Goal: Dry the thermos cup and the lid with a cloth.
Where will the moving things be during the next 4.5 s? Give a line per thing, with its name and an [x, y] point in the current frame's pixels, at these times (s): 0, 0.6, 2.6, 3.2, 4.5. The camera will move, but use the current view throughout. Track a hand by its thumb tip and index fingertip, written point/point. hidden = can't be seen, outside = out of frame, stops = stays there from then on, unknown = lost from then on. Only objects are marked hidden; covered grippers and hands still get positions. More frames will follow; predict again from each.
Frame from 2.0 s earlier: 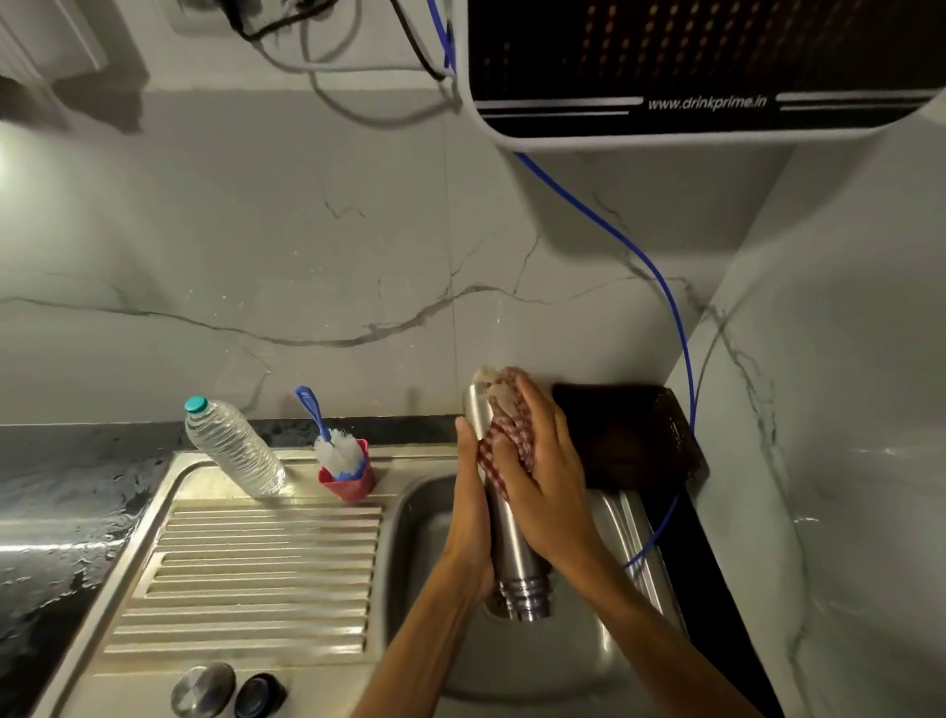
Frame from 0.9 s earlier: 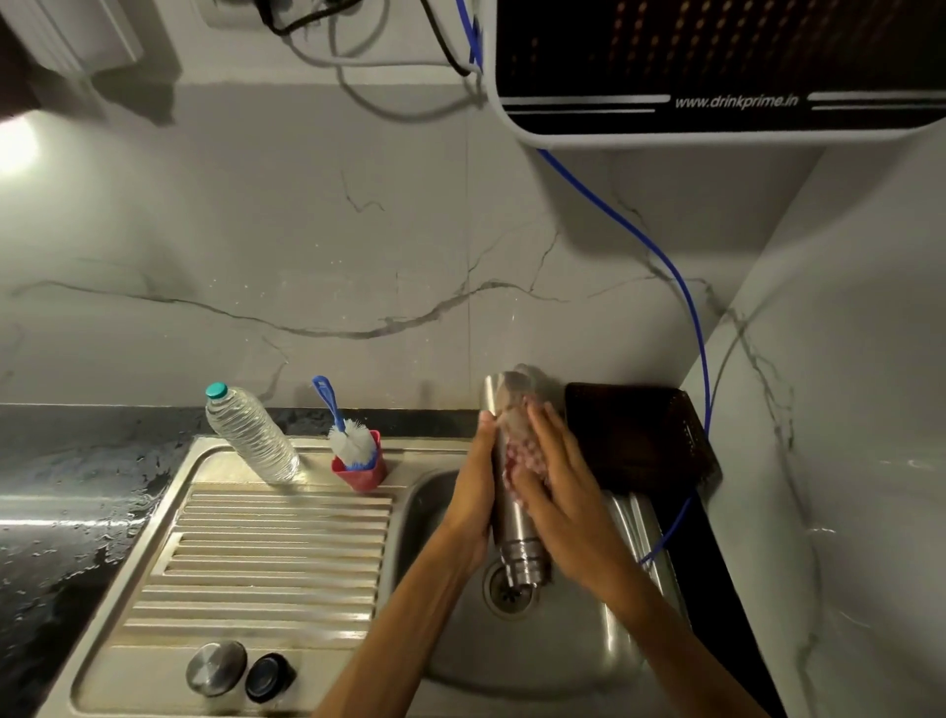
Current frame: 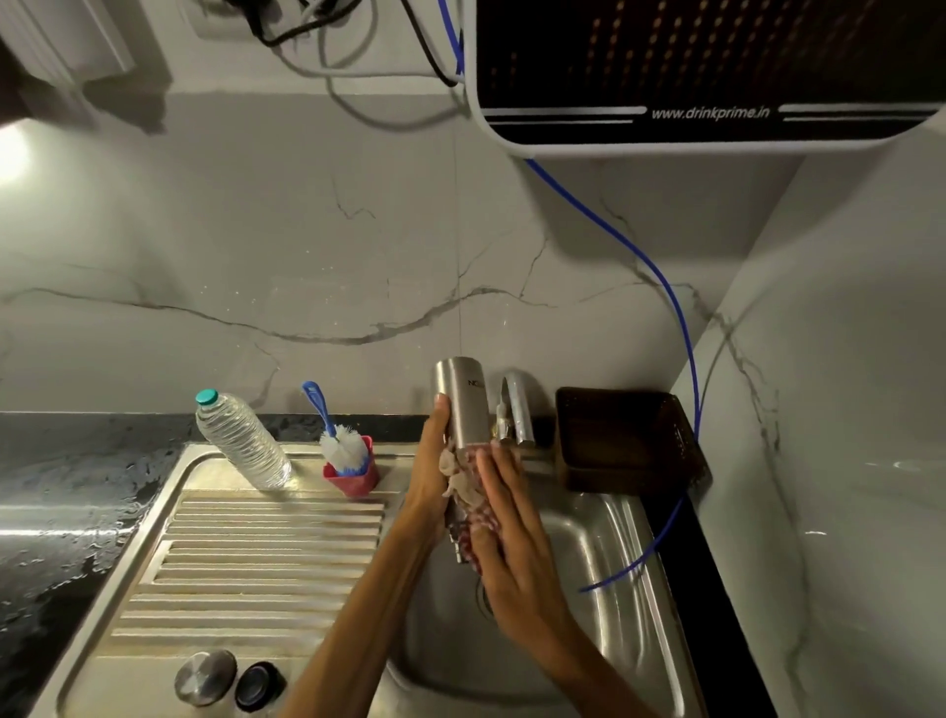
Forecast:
stainless steel thermos flask: [467, 452] [446, 438] [418, 419] [495, 480] [463, 412]
red and white checked cloth: [469, 496] [461, 461] [421, 478] [543, 413] [515, 472]
left hand: [448, 400]/[486, 418] [423, 389]/[464, 409] [372, 360]/[437, 388] [527, 425]/[510, 425] [479, 393]/[454, 391]
right hand: [480, 513]/[487, 452] [468, 475]/[475, 410] [452, 515]/[442, 445] [542, 409]/[549, 377] [522, 474]/[530, 442]

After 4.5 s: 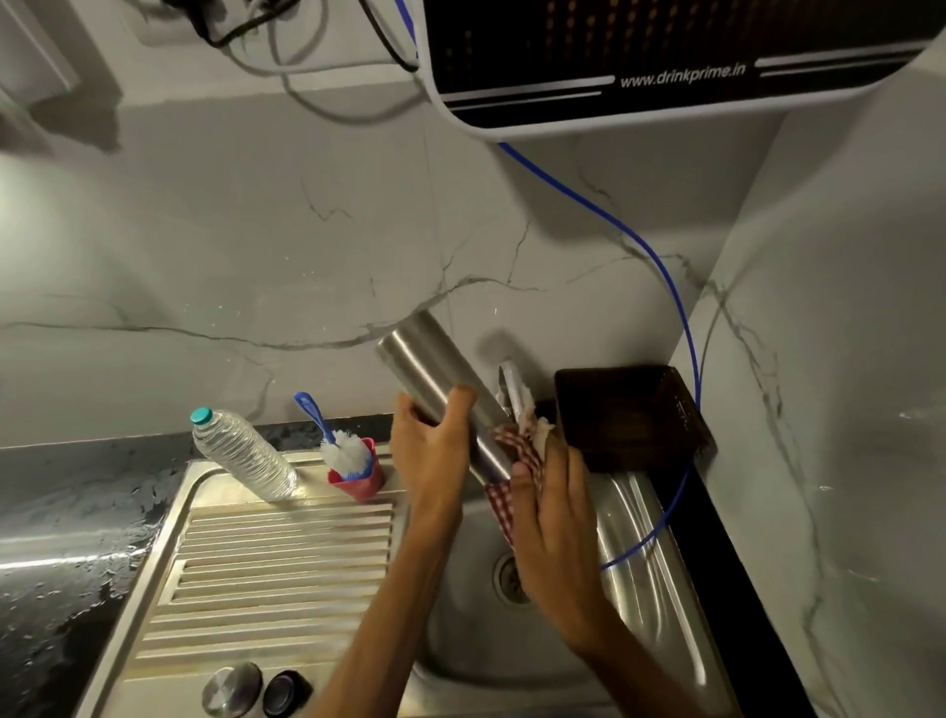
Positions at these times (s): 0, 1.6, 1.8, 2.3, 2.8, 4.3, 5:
stainless steel thermos flask: [458, 410] [482, 472] [436, 534] [479, 480] [440, 467] [65, 710] [68, 706]
red and white checked cloth: [516, 466] [571, 522] [528, 464] [533, 449] [565, 512] [273, 615] [405, 602]
left hand: [473, 390]/[448, 390] [516, 498]/[480, 411] [546, 516]/[532, 456] [533, 505]/[492, 445] [476, 487]/[442, 443] [145, 693]/[139, 657] [298, 705]/[306, 669]
right hand: [523, 467]/[529, 434] [609, 478]/[558, 478] [528, 449]/[519, 425] [540, 430]/[531, 419] [594, 468]/[541, 478] [300, 572]/[260, 569] [449, 561]/[398, 571]

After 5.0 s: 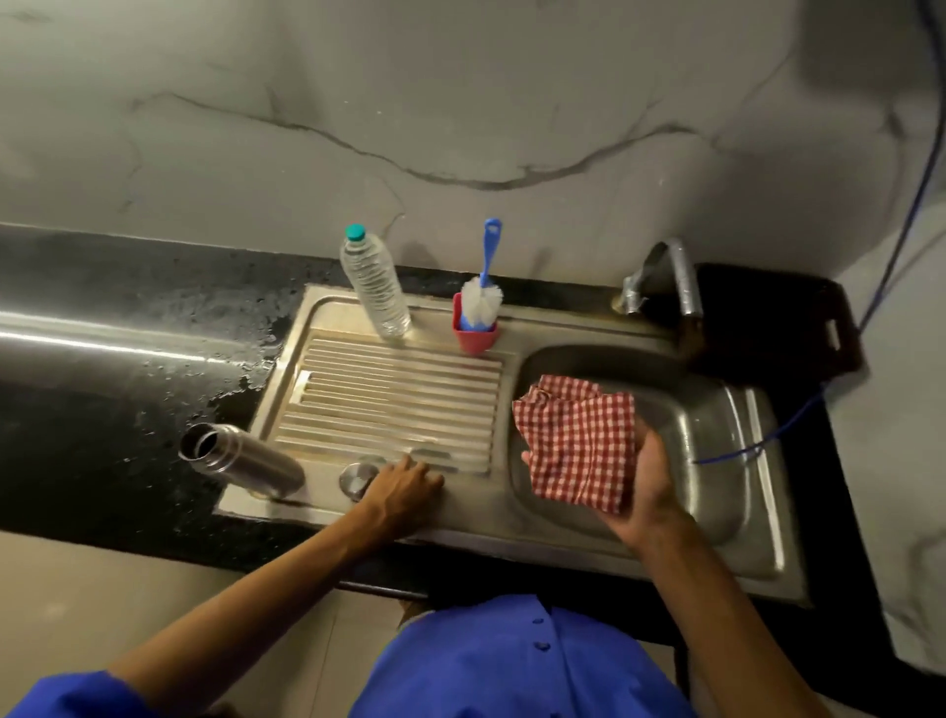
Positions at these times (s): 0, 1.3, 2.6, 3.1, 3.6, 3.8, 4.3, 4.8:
red and white checked cloth: [576, 443] [692, 434] [735, 415] [714, 413] [708, 416] [706, 422] [716, 423] [722, 414]
black thermos stopper: hidden [601, 449] [722, 435] [671, 413] [696, 425] [693, 420] [714, 425] [769, 454]
left hand: [428, 502]/[431, 479] [640, 425]/[618, 440] [732, 467]/[690, 393] [705, 442]/[657, 373] [700, 452]/[688, 407] [710, 447]/[679, 416] [711, 456]/[690, 413] [750, 482]/[738, 422]
right hand: [626, 418]/[576, 415] [764, 438]/[745, 418] [744, 431]/[735, 407] [752, 415]/[712, 395] [713, 416]/[706, 389] [729, 423]/[706, 400] [726, 411]/[718, 392] [730, 396]/[689, 401]

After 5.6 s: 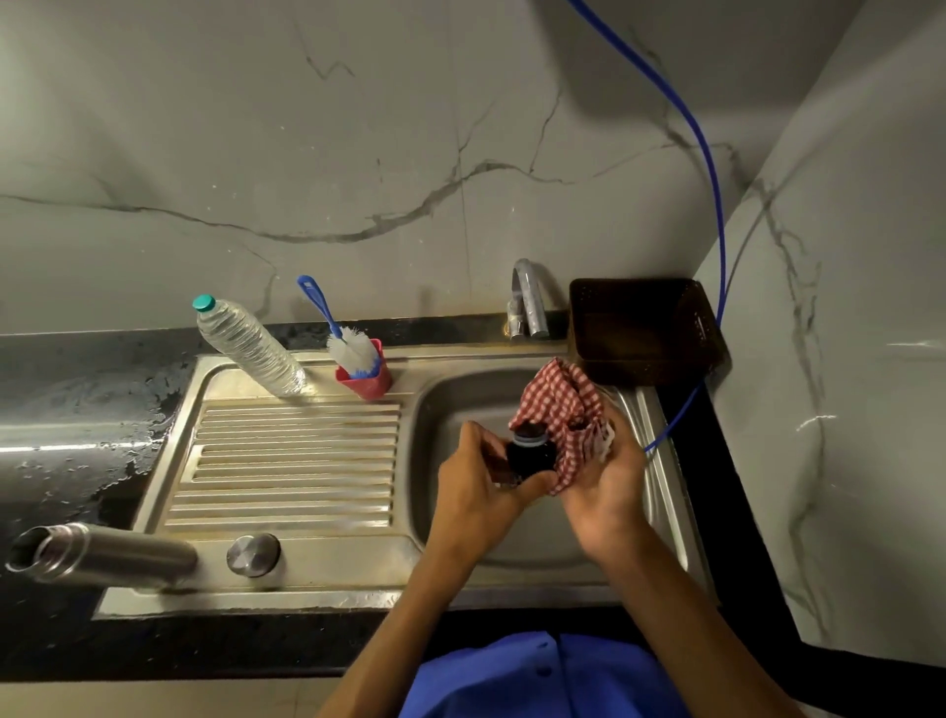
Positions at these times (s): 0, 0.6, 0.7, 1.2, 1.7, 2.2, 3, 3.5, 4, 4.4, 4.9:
red and white checked cloth: [563, 415] [529, 434] [533, 435] [486, 469] [376, 506] [295, 532] [347, 552] [437, 502] [582, 445] [577, 402] [555, 383]
black thermos stopper: [531, 452] [523, 472] [517, 472] [351, 532] [213, 594] [223, 567] stops
steel thermos cup lid: [253, 555] [253, 555] [253, 555] [253, 555] [253, 555] [253, 555] [298, 513] [421, 485] [519, 425] [540, 428] [517, 417]
left hand: [553, 483]/[502, 450] [538, 514]/[523, 449] [535, 511]/[514, 449] [377, 543]/[348, 519] [232, 603]/[196, 576] [222, 584]/[207, 554] [306, 533]/[286, 502] [429, 445]/[429, 520] [524, 436]/[521, 426] [584, 449]/[541, 424] [514, 378]/[553, 386]
right hand: [602, 406]/[568, 391] [540, 414]/[511, 417] [565, 407]/[517, 417] [493, 450]/[492, 441] [394, 486]/[407, 473] [344, 509]/[354, 494] [386, 519]/[394, 512] [441, 531]/[449, 481] [585, 425]/[564, 417] [589, 404]/[565, 381] [546, 436]/[563, 379]

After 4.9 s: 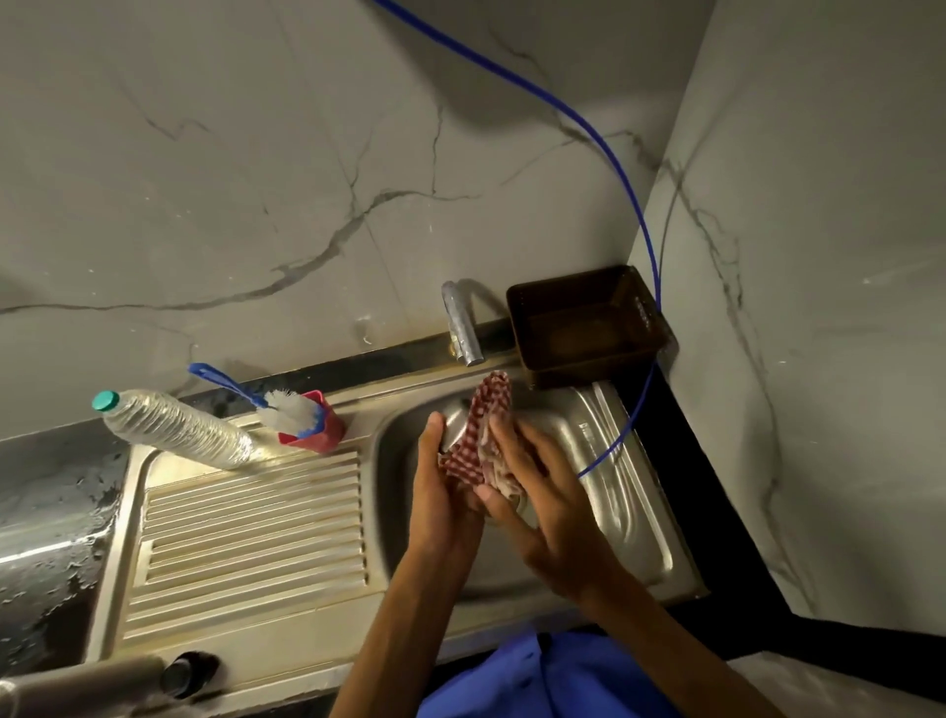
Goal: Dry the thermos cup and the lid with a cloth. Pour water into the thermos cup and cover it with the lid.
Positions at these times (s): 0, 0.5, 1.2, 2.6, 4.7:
red and white checked cloth: [482, 437] [507, 430] [512, 461] [583, 325] [583, 325]
steel thermos cup lid: [460, 466] [494, 453] [496, 509] [272, 636] [275, 648]
left hand: [447, 427]/[491, 425] [505, 475]/[482, 445] [535, 527]/[515, 497] [287, 653]/[256, 625] [64, 386]/[1, 396]
right hand: [489, 486]/[497, 420] [518, 418]/[503, 403] [501, 483]/[497, 447] [388, 514]/[383, 515] [119, 454]/[142, 398]

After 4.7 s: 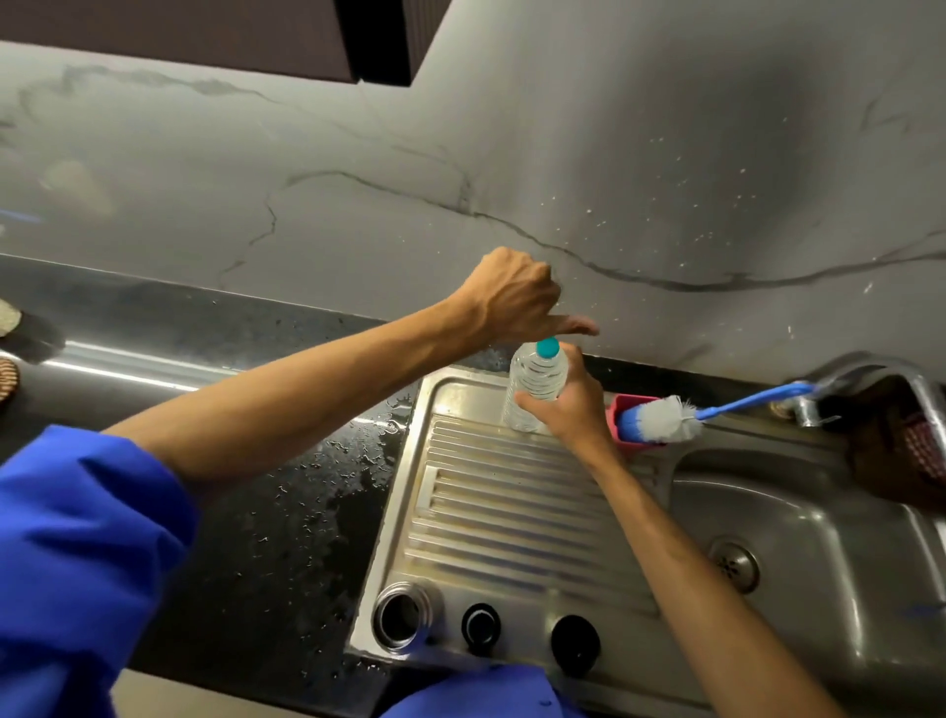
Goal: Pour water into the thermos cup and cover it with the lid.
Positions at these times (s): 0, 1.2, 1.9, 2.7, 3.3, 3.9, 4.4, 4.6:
stainless steel thermos flask: [406, 614] [406, 614] [432, 582] [843, 534] outside outside outside outside
clear plastic water bottle: [535, 385] [538, 380] [599, 449] outside outside outside outside outside
left hand: [583, 331]/[513, 313] [361, 407]/[367, 388] [468, 642]/[444, 591] outside outside outside outside outside
right hand: [516, 395]/[549, 349] [509, 413]/[539, 362] [577, 469]/[600, 431] outside outside outside outside outside

